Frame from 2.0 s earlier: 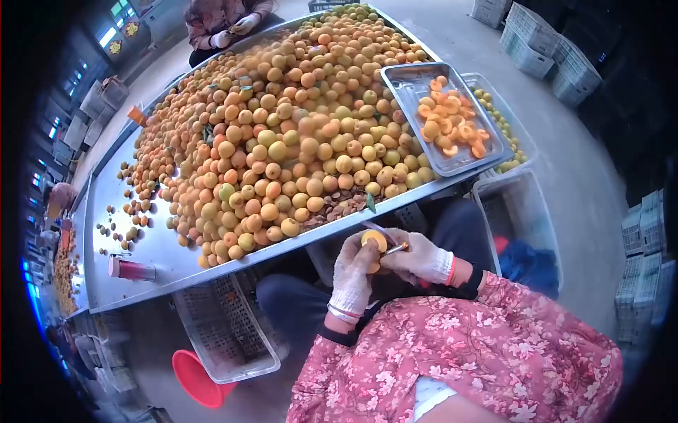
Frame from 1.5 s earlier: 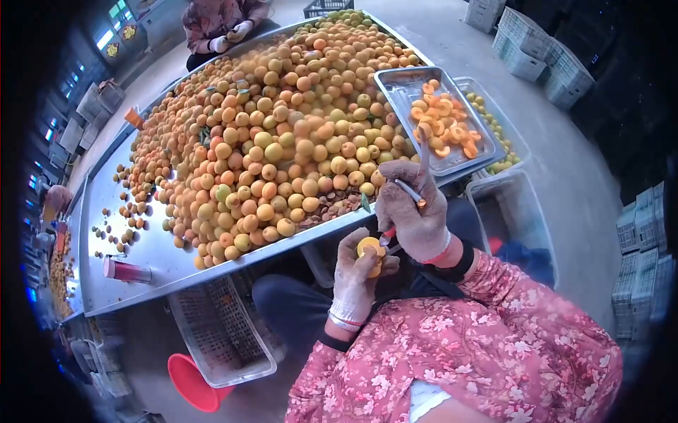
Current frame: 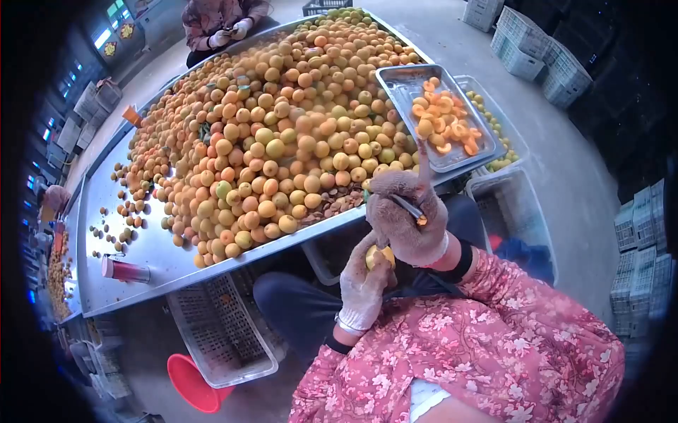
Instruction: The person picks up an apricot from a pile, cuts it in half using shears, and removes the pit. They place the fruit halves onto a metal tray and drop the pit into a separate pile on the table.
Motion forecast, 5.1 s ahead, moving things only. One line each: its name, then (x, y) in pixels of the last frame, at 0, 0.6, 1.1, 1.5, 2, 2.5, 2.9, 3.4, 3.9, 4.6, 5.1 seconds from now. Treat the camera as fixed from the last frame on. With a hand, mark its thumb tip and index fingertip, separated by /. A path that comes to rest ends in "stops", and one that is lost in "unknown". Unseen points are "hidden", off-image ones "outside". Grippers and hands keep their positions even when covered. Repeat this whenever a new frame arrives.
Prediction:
red-handled curved knife with scoop end: (409, 207) (392, 188) (379, 199) (380, 203) (395, 223) (409, 208) (392, 223) (378, 244) (395, 224) (442, 172) (433, 214)
yellow-green apricot: (379, 257) (384, 271) (366, 261) (374, 267) (387, 284) (383, 264) (385, 236) (378, 236) (391, 219) (479, 111) hidden
left hand: (386, 257)/(380, 238) (393, 272)/(387, 250) (379, 258)/(364, 238) (385, 266)/(379, 248) (400, 283)/(390, 266) (370, 251)/(380, 248) (348, 226)/(367, 225) (333, 226)/(359, 220) (358, 206)/(383, 203) (322, 181)/(321, 172) (315, 149)/(305, 129)
right hand: (375, 213)/(376, 183) (375, 178)/(368, 173) (364, 188)/(359, 179) (366, 191)/(361, 187) (377, 206)/(390, 215) (389, 200)/(388, 203) (375, 241)/(374, 225) (368, 252)/(365, 229) (384, 237)/(383, 216) (441, 148)/(424, 158) (425, 218)/(417, 231)

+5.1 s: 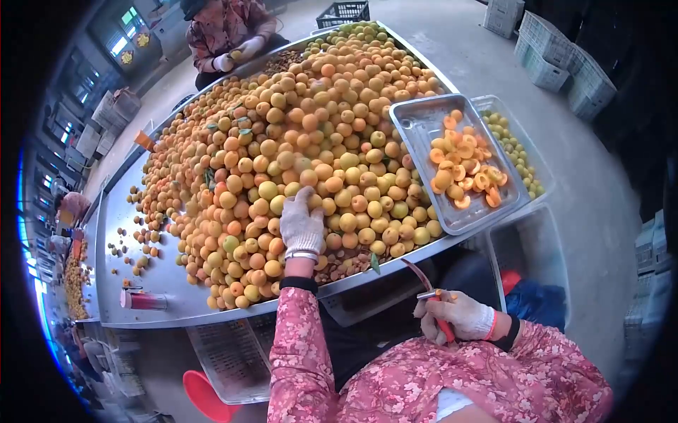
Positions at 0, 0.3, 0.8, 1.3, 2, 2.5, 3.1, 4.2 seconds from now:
red-handled curved knife with scoop end: (435, 301) (437, 262) (381, 315) (396, 323) (391, 331) (374, 325) (364, 328) (372, 331)
yellow-orange apricot: (314, 202) (317, 225) (344, 306) (366, 325) (364, 331) (353, 329) (321, 324) (349, 324)
left hand: (319, 210)/(309, 188) (310, 231)/(314, 212) (321, 308)/(347, 284) (361, 328)/(364, 305) (367, 337)/(365, 314) (356, 330)/(350, 314) (308, 333)/(319, 307) (331, 327)/(365, 312)
right hand: (425, 307)/(417, 316) (425, 267)/(419, 271) (367, 325)/(370, 308) (386, 335)/(386, 323) (382, 341)/(382, 333) (367, 332)/(367, 330) (359, 336)/(361, 339) (362, 345)/(372, 332)

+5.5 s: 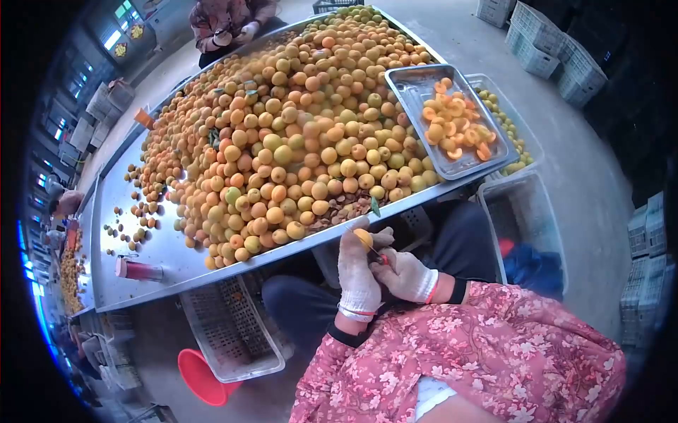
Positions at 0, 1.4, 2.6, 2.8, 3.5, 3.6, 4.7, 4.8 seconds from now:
red-handled curved knife with scoop end: (380, 256) (402, 239) (415, 199) (428, 195) (419, 214) stops
yellow-orange apricot: (361, 240) (366, 248) (382, 252) (382, 253) (388, 254) (389, 255) (395, 265) (393, 264)
left hand: (343, 235)/(368, 223) (352, 247)/(368, 230) (385, 256)/(381, 241) (385, 261)/(382, 244) (398, 256)/(388, 241) (400, 253)/(388, 241) (405, 267)/(394, 247) (405, 266)/(398, 250)
right hand: (372, 269)/(379, 263) (383, 256)/(391, 235) (387, 201)/(395, 202) (396, 197)/(405, 199) (382, 223)/(394, 219) (384, 219)/(395, 215) (416, 186)/(418, 206) (414, 188)/(416, 211)

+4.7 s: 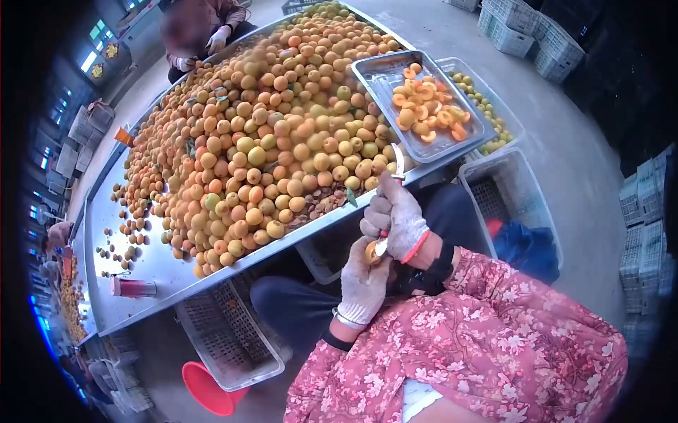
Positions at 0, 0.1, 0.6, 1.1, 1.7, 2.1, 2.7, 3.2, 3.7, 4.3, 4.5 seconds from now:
red-handled curved knife with scoop end: (392, 199) (392, 198) (361, 224) (361, 237) (416, 118) (403, 156) (398, 183) (356, 190) (351, 241) (354, 242) (356, 250)
yellow-orange apricot: (374, 253) (372, 252) (359, 249) (361, 243) (405, 114) hidden hidden hidden hidden hidden hidden
reddish-orange apricot: hidden hidden hidden hidden hidden hidden hidden (304, 193) (325, 243) (333, 251) (328, 247)
left hand: (384, 254)/(371, 235) (383, 253)/(375, 238) (336, 229)/(353, 222) (350, 221)/(362, 217) (345, 157)/(342, 150) (293, 161)/(283, 151) (295, 164)/(281, 153) (307, 189)/(307, 180) (330, 245)/(327, 225) (337, 250)/(342, 240) (295, 247)/(338, 234)
right hand: (386, 170)/(390, 191) (384, 173)/(389, 195) (355, 239)/(356, 221) (363, 256)/(355, 229) (396, 131)/(409, 104) (392, 164)/(389, 161) (392, 191)/(390, 192) (354, 201)/(354, 206) (346, 256)/(359, 246) (350, 246)/(360, 267) (354, 241)/(361, 276)

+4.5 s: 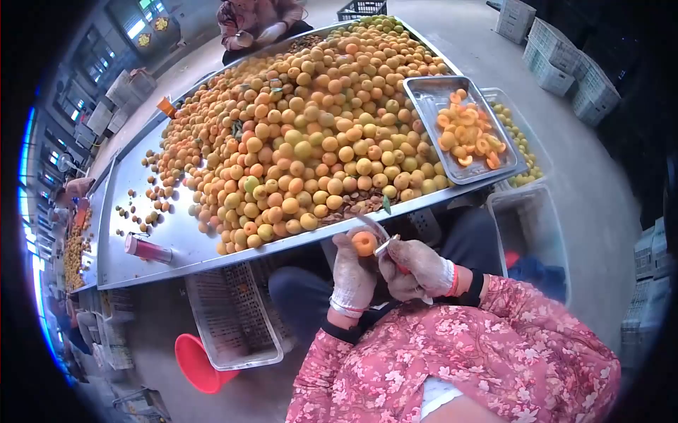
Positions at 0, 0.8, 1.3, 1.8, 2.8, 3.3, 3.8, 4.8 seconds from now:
red-handled curved knife with scoop end: (390, 249) (388, 262) (388, 251) (390, 250) (391, 241) (399, 242) (394, 248) (401, 245)
reddish-orange apricot: (363, 243) (358, 250) (360, 234) (372, 230) (375, 224) (378, 220) (371, 231) (382, 240)
left hand: (333, 237)/(373, 233) (318, 241)/(373, 243) (364, 239)/(367, 222) (352, 231)/(380, 215) (369, 219)/(384, 214) (375, 218)/(387, 208) (380, 223)/(383, 220) (380, 244)/(384, 225)
right hand: (390, 240)/(390, 274) (380, 275)/(386, 271) (379, 263)/(387, 256) (379, 257)/(388, 252) (382, 251)/(385, 251) (386, 251)/(394, 242) (384, 257)/(379, 262) (391, 256)/(384, 228)

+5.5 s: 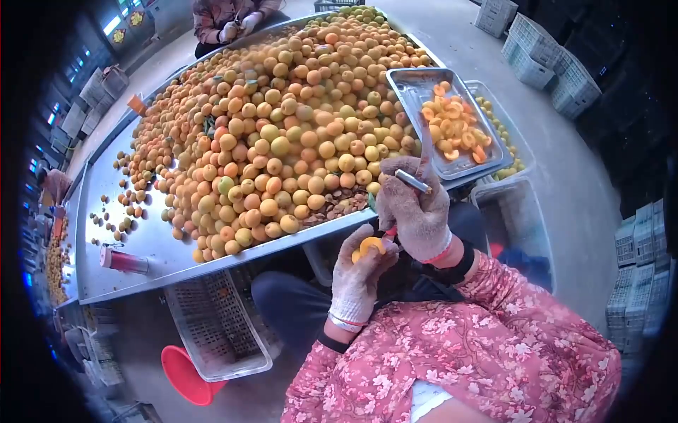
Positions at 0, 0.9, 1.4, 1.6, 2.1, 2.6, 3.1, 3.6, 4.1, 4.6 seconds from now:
red-handled curved knife with scoop end: (413, 186) (395, 214) (412, 211) (410, 212) (414, 209) (415, 219) (404, 221) (390, 227) (385, 225) (387, 237)
reddish-orange apricot: (370, 249) (376, 262) (391, 267) (396, 267) (388, 268) (397, 276) (389, 272) (371, 242) (370, 233) (379, 239)
left hand: (372, 247)/(369, 230) (386, 262)/(378, 240) (399, 268)/(396, 246) (404, 271)/(399, 248) (399, 270)/(391, 246) (407, 274)/(405, 254) (402, 273)/(399, 250) (353, 228)/(368, 221) (342, 219)/(361, 211) (358, 221)/(373, 214)
right hand: (384, 187)/(385, 165) (395, 175)/(387, 175) (400, 180)/(399, 192) (402, 184)/(404, 200) (420, 176)/(413, 184) (407, 192)/(413, 209) (397, 197)/(399, 208) (371, 240)/(372, 224) (377, 232)/(377, 217) (376, 254)/(380, 222)

